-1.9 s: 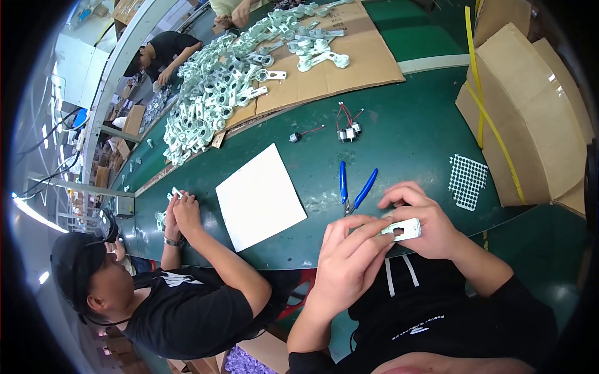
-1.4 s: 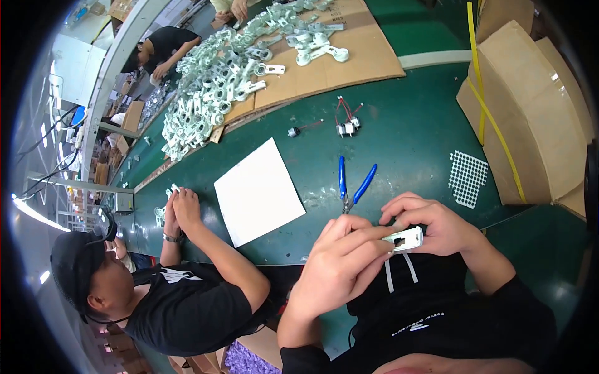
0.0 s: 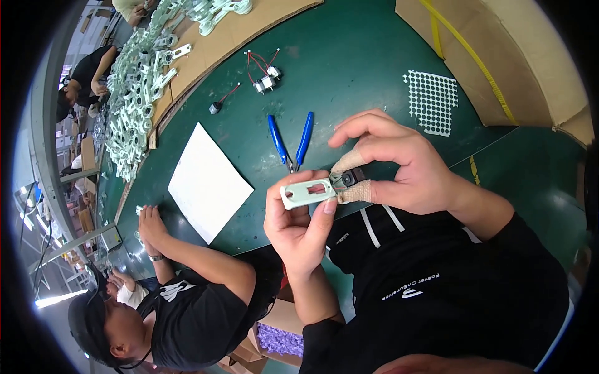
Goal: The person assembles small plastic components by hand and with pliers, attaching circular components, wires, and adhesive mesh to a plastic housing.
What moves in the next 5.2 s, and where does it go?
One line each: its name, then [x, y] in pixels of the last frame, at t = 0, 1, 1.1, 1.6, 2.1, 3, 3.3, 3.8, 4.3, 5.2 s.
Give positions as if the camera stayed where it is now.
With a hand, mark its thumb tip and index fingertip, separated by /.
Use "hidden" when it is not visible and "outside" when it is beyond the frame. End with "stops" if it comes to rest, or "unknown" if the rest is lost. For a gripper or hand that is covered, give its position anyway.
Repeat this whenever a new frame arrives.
pale green plastic fan housing: [318, 189] [332, 198] [332, 203] [329, 208] [328, 204] [338, 200] [336, 192] [334, 189] [322, 188] [319, 187]
small motor with red wires: [352, 177] [355, 181] [359, 183] [359, 184] [356, 180] hidden hidden hidden [345, 167] [344, 163]
left hand: [334, 202]/[303, 173] [351, 201]/[330, 187] [353, 200]/[334, 187] [354, 200]/[335, 188] [351, 198]/[331, 184] [359, 193]/[337, 185] [351, 188]/[333, 178] [355, 190]/[332, 179] [346, 193]/[321, 178] [343, 190]/[320, 177]
right hand: [355, 199]/[345, 176] [368, 187]/[357, 173] [373, 188]/[363, 173] [374, 191]/[361, 176] [367, 187]/[357, 173] [352, 173]/[336, 160] [353, 169]/[341, 162] [351, 166]/[340, 159] [348, 167]/[333, 158] [350, 175]/[329, 152]

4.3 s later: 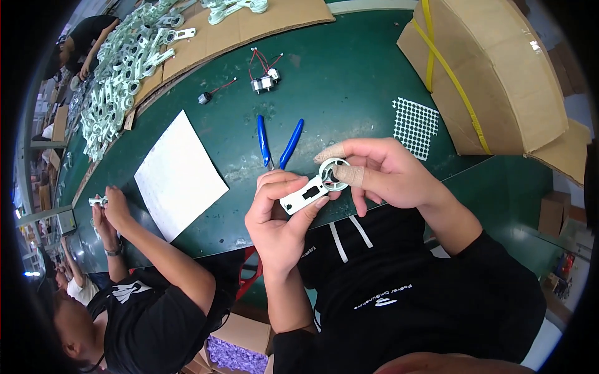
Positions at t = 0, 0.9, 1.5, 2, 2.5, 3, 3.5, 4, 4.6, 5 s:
pale green plastic fan housing: [316, 187] [314, 185] [322, 186] [296, 176] [298, 182] [316, 192] [308, 221] [107, 171] stops
small motor with red wires: [331, 175] [330, 171] [331, 181] [331, 190] [345, 222] hidden hidden hidden hidden hidden
left hand: [327, 202]/[306, 183] [324, 198]/[305, 182] [332, 202]/[321, 191] [320, 218]/[294, 200] [341, 246]/[317, 234] [352, 241]/[341, 231] [325, 240]/[310, 231] [303, 164]/[286, 141] [373, 181]/[377, 168] [337, 213]/[334, 202]
right hand: [337, 174]/[320, 165] [336, 182]/[317, 158] [340, 184]/[326, 167] [348, 186]/[321, 173] [353, 224]/[337, 211] [363, 220]/[340, 211] [339, 220]/[318, 208] [379, 175]/[365, 163] [375, 157]/[366, 137] [338, 190]/[329, 169]

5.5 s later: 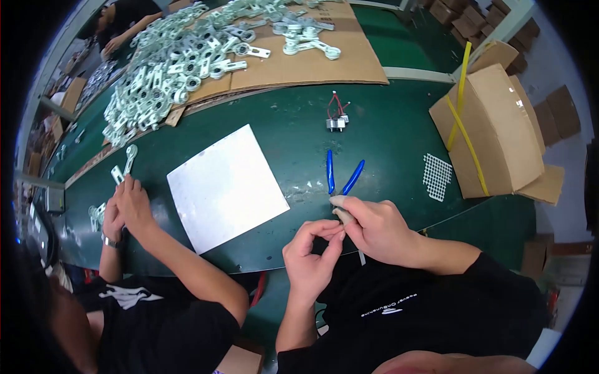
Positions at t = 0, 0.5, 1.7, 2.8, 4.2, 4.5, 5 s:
bunch of small motors with red wires: [336, 122] [336, 122] [324, 127] [344, 125] [324, 150] [318, 152] [310, 155]
left hand: [342, 233]/[336, 222] [332, 219]/[321, 202] [331, 104]/[324, 92] [347, 127]/[354, 118] [301, 130]/[292, 135] [295, 136]/[291, 139] [296, 140]/[292, 135]
right hand: [343, 216]/[339, 199] [338, 201]/[333, 182] [400, 201]/[406, 187] [401, 196]/[405, 186] [346, 165]/[347, 154] [304, 154]/[307, 150] [315, 149]/[315, 148]

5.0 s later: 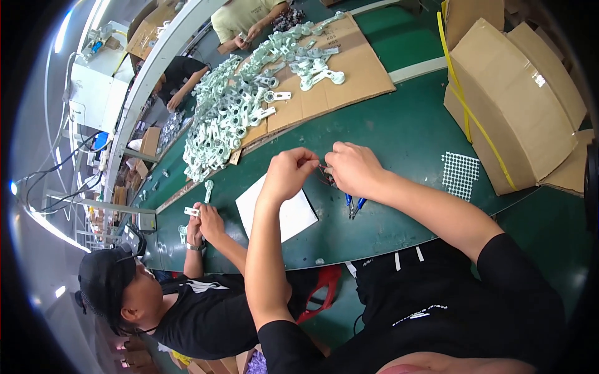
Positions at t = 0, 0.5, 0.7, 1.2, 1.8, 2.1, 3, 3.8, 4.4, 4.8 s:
pale green plastic fan housing: [327, 75] [327, 75] [327, 75] [327, 75] [340, 80] [388, 180] [390, 190] [390, 190] [399, 196] [401, 204]
small motor with red wires: hidden [339, 152] [367, 124] [418, 125] [434, 142] [441, 147] [404, 220] [404, 221] hidden hidden
bunch of small motors with red wires: [328, 176] [342, 162] [342, 155] [341, 150] stops
left hand: [316, 165]/[315, 161] [316, 156]/[313, 154] [319, 148]/[314, 147] [324, 111]/[317, 92] [341, 93]/[337, 82] [387, 192]/[388, 169] [401, 224]/[397, 217] [396, 223]/[391, 212] [392, 208]/[388, 190] [394, 218]/[392, 201]
right hand: [335, 170]/[336, 168] [349, 153]/[353, 153] [370, 127]/[371, 128] [415, 134]/[417, 126] [436, 148]/[439, 142] [443, 154]/[447, 150] [405, 230]/[405, 223] [413, 221]/[413, 218] [421, 187]/[415, 184] [423, 197]/[417, 193]

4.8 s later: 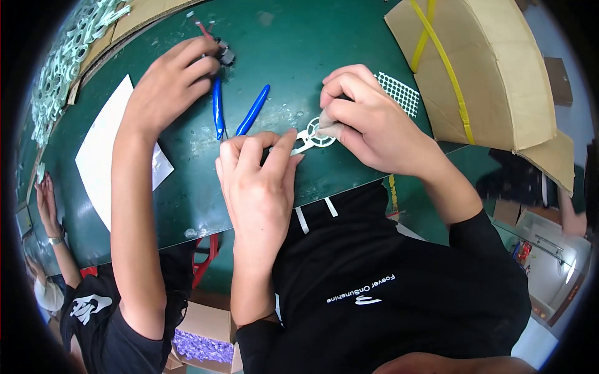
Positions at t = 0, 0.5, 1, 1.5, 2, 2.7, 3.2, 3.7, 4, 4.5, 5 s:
pale green plastic fan housing: [305, 139] [300, 143] [300, 145] [298, 146] [300, 146] [303, 139] [303, 142] [290, 142] [289, 147] [292, 152] [295, 160]
small motor with red wires: hidden hidden hidden hidden hidden hidden hidden [315, 137] [320, 140] [316, 150] [312, 149]
left hand: [291, 160]/[289, 134] [292, 163]/[287, 139] [295, 166]/[288, 143] [294, 168]/[286, 145] [302, 161]/[296, 134] [302, 157]/[306, 129] [299, 158]/[305, 130] [289, 160]/[292, 132] [288, 165]/[293, 137] [285, 166]/[287, 138] [292, 169]/[294, 145]
right hand: [337, 128]/[332, 122] [327, 137]/[325, 130] [324, 140]/[325, 132] [328, 140]/[326, 132] [325, 139]/[319, 132] [319, 137]/[318, 130] [325, 140]/[323, 134] [329, 142]/[329, 117] [328, 153]/[331, 132] [327, 156]/[331, 137] [326, 158]/[323, 139]

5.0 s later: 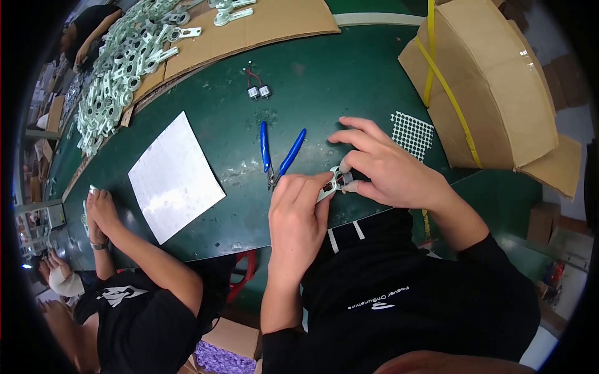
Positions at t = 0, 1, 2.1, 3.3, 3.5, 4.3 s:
pale green plastic fan housing: [330, 186] [331, 196] [322, 202] [326, 203] [326, 204] [322, 196]
small motor with red wires: [345, 178] [337, 180] [339, 185] [343, 194] [336, 197] [335, 188]
left hand: [328, 193]/[330, 174] [325, 202]/[326, 184] [324, 214]/[317, 191] [325, 212]/[316, 178] [328, 212]/[312, 184] [324, 205]/[311, 194]
right hand: [357, 185]/[353, 169] [352, 180]/[349, 172] [354, 191]/[352, 180] [351, 202]/[345, 189] [346, 206]/[343, 192] [331, 198]/[317, 187]

